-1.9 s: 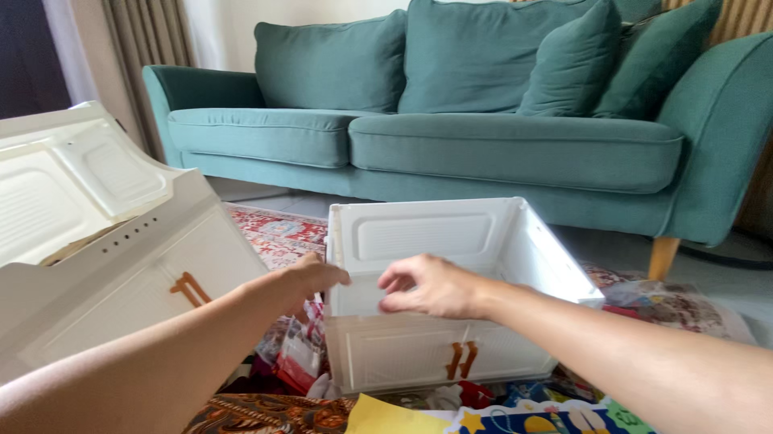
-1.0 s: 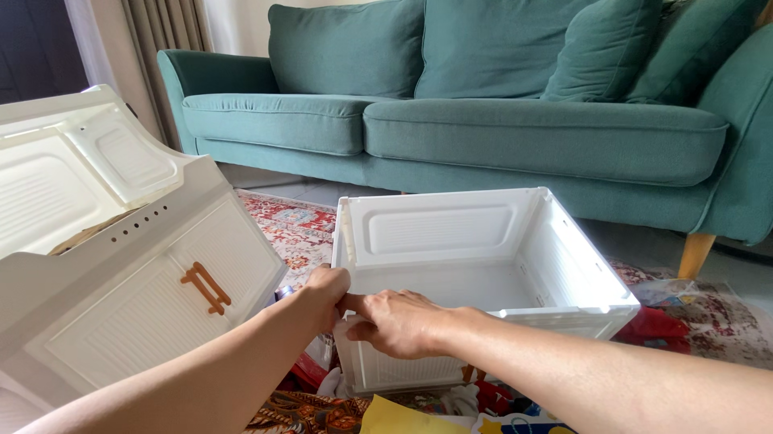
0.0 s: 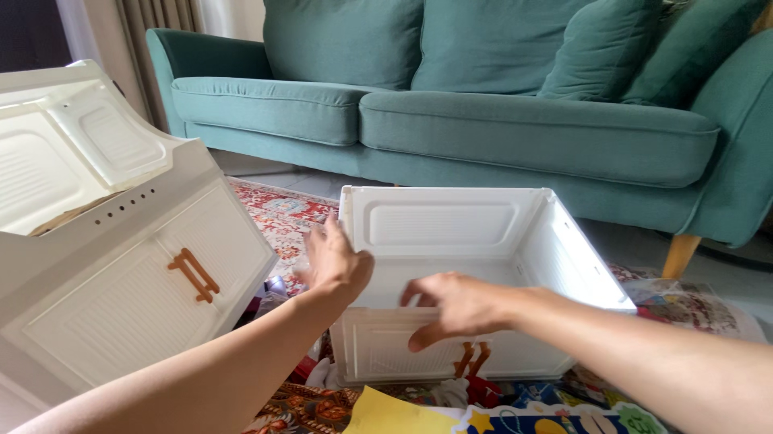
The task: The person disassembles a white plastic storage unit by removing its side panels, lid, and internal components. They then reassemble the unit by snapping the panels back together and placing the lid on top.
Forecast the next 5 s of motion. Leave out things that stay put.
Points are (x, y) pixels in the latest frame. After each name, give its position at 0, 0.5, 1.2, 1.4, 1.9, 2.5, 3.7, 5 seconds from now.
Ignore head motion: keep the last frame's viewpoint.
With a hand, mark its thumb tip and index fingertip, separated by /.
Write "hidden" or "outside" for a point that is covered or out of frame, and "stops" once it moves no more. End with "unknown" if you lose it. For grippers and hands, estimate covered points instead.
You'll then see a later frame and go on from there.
white plastic folding storage box: (465, 283) (465, 283) (460, 266) (461, 264) (459, 272) (464, 279) (450, 276) (442, 293)
left hand: (357, 264)/(332, 226) (535, 269)/(501, 248) (620, 317)/(593, 315) (619, 318)/(595, 326) (611, 310)/(584, 324) (598, 296)/(591, 300) (559, 237)/(546, 249) (498, 282)/(477, 288)
right hand: (413, 347)/(405, 307) (560, 234)/(593, 205) (571, 254)/(586, 296) (574, 260)/(595, 300) (583, 277)/(594, 302) (574, 263)/(576, 277) (564, 248)/(533, 225) (551, 293)/(549, 281)

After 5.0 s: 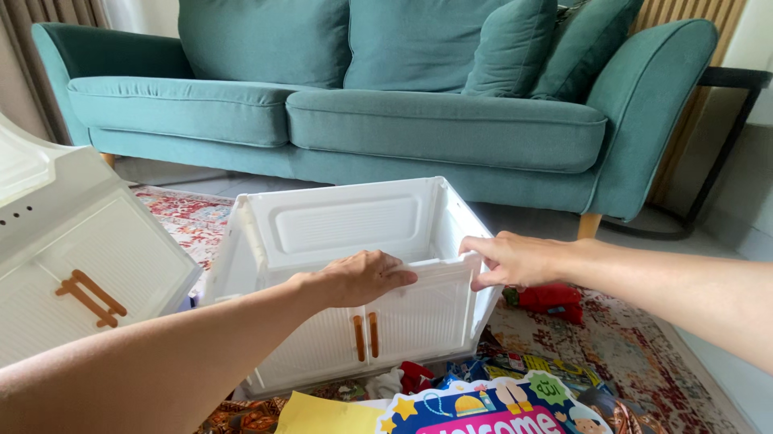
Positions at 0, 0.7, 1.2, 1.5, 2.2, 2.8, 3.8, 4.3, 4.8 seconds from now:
white plastic folding storage box: (356, 295) (358, 288) (358, 286) (357, 287) (367, 290) (367, 288) (325, 267) (334, 276) (367, 276)
white side panel with brown latch: (465, 235) (465, 235) (463, 265) (459, 265) (467, 263) (464, 254) (327, 196) stops
white side panel with brown latch: (236, 259) (236, 259) (232, 291) (234, 291) (241, 290) (244, 303) (288, 306) (333, 300) (380, 300)
left hand: (418, 277)/(403, 284) (327, 275)/(320, 270) (238, 276)/(219, 233) (236, 271)/(236, 260) (247, 254)/(241, 200) (255, 283)/(254, 277) (290, 257)/(304, 272) (349, 232)/(331, 258) (290, 255)/(321, 234)
right hand: (467, 283)/(468, 271) (468, 274)/(457, 250) (470, 270)/(481, 211) (463, 268)/(486, 213) (478, 241)/(483, 226) (490, 250)/(512, 271) (405, 196)/(414, 204) (398, 268)/(380, 264) (451, 255)/(437, 255)

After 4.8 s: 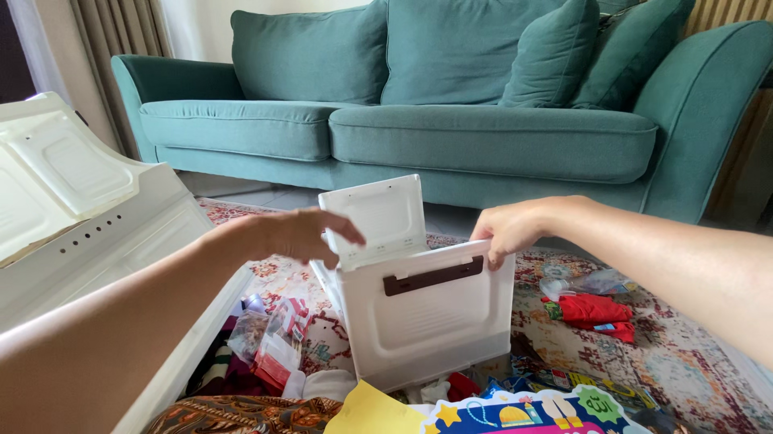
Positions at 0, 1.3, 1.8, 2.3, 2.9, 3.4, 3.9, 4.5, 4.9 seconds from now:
white plastic folding storage box: (408, 289) (410, 293) (431, 306) (443, 325) (449, 336) (442, 336) (442, 336) (444, 339) (437, 320)
white side panel with brown latch: (377, 217) (377, 217) (377, 217) (331, 254) (326, 265) (317, 268) (320, 267) (331, 254) (331, 254)
white side panel with brown latch: (429, 313) (508, 293) (515, 227) (535, 263) (527, 273) stops
left hand: (336, 267)/(364, 247) (393, 249)/(387, 245) (465, 266)/(461, 267) (339, 278)/(319, 264) (338, 284)/(340, 286) (329, 291)/(336, 290) (332, 298)/(335, 298) (399, 304)/(389, 288) (389, 286)/(374, 276)
right hand: (494, 270)/(479, 269) (478, 276)/(469, 272) (562, 263)/(539, 259) (585, 318)/(572, 310) (349, 344)/(331, 317) (337, 332)/(322, 324) (356, 341)/(335, 306) (401, 327)/(409, 309) (449, 251)/(465, 244)

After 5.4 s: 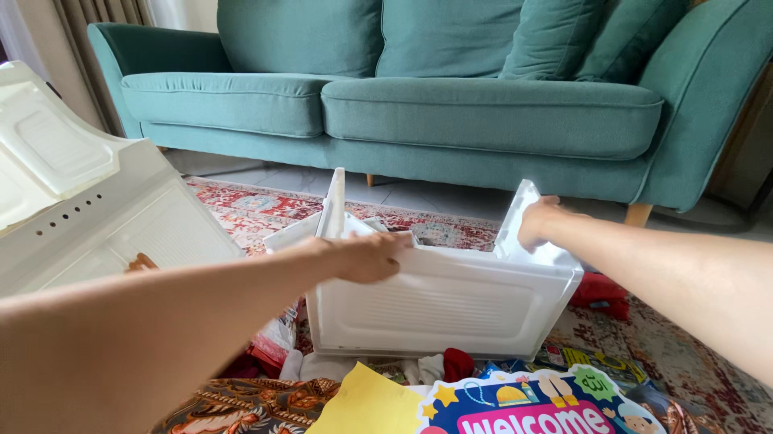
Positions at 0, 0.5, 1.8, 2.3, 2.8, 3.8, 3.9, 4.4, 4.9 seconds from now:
white plastic folding storage box: (437, 289) (425, 294) (422, 301) (419, 293) (413, 290) (415, 293) (414, 298) (416, 304) (413, 305)
white side panel with brown latch: (529, 235) (534, 229) (560, 216) (549, 199) (534, 175) (502, 171) (505, 176) (511, 183) (513, 194)
left hand: (392, 266)/(413, 246) (531, 290)/(510, 271) (558, 240)/(540, 248) (517, 182)/(511, 195) (480, 208)/(466, 221) (469, 208)/(442, 229) (475, 214)/(446, 236) (474, 222)/(442, 238) (477, 222)/(444, 243)
right hand: (533, 251)/(544, 221) (556, 263)/(553, 258) (539, 242)/(552, 257) (504, 162)/(500, 172) (507, 208)/(514, 211) (490, 219)/(497, 190) (494, 221)/(511, 196) (490, 235)/(525, 228) (537, 239)/(512, 181)

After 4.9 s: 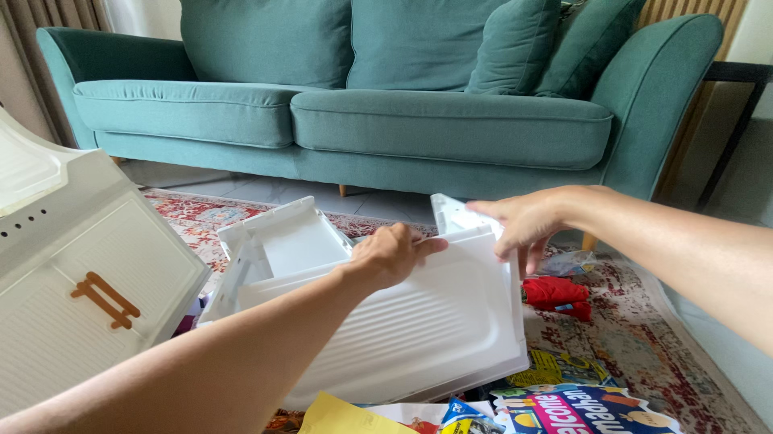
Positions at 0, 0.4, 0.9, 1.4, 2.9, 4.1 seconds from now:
white plastic folding storage box: (386, 325) (393, 325) (383, 336) (376, 349) (391, 348) (410, 332)
white side panel with brown latch: (238, 275) (238, 275) (238, 275) (238, 275) (320, 351) (348, 327)
white side panel with brown latch: (473, 223) (489, 247) (479, 270) (464, 287) (448, 337) (461, 314)
left hand: (448, 242)/(418, 262) (429, 242)/(404, 261) (369, 301)/(359, 275) (342, 331)/(331, 320) (310, 352)/(295, 347) (306, 354)/(309, 370)
right hand: (506, 258)/(482, 200) (506, 247)/(496, 237) (487, 291)/(486, 259) (467, 304)/(466, 260) (448, 336)/(470, 307) (473, 310)/(478, 304)

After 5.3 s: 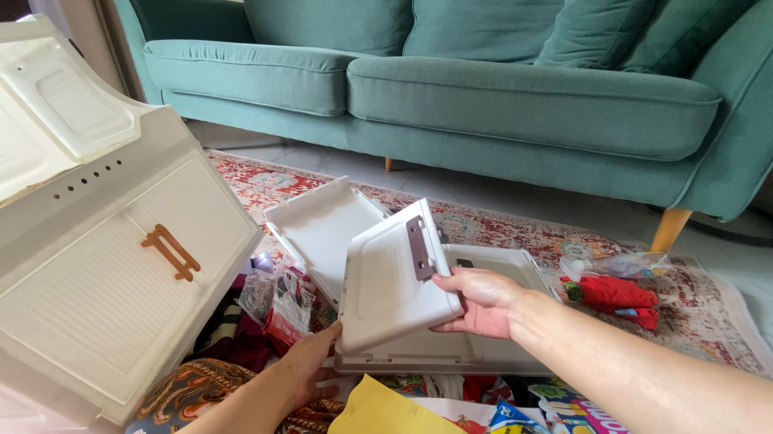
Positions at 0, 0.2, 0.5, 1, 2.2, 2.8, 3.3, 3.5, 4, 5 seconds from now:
white plastic folding storage box: (441, 332) (439, 329) (438, 324) (463, 314) (471, 287) (467, 295) (466, 312) stops
white side panel with brown latch: (393, 277) (403, 257) (435, 255) (543, 235) (535, 207) (531, 235) (537, 243) (537, 243) (537, 243) hidden
white side panel with brown latch: (501, 271) (501, 271) (501, 271) (501, 271) (501, 271) (501, 271) (501, 271) (501, 271) (527, 284) (536, 253)
left hand: (337, 322)/(346, 339) (336, 323)/(347, 339) (342, 322)/(346, 329) (389, 281)/(386, 260) (449, 279)/(436, 252) (442, 266)/(431, 248) (439, 298)/(436, 269) (453, 301)/(456, 288) (496, 319)/(490, 320) (459, 181)/(463, 189)
right hand: (438, 276)/(427, 275) (452, 273)/(435, 278) (476, 271)/(464, 275) (573, 230)/(570, 232) (575, 206)/(566, 210) (565, 230)/(573, 243) (513, 274)/(512, 273) (481, 296)/(488, 303) (479, 297)/(475, 303) (487, 183)/(488, 144)

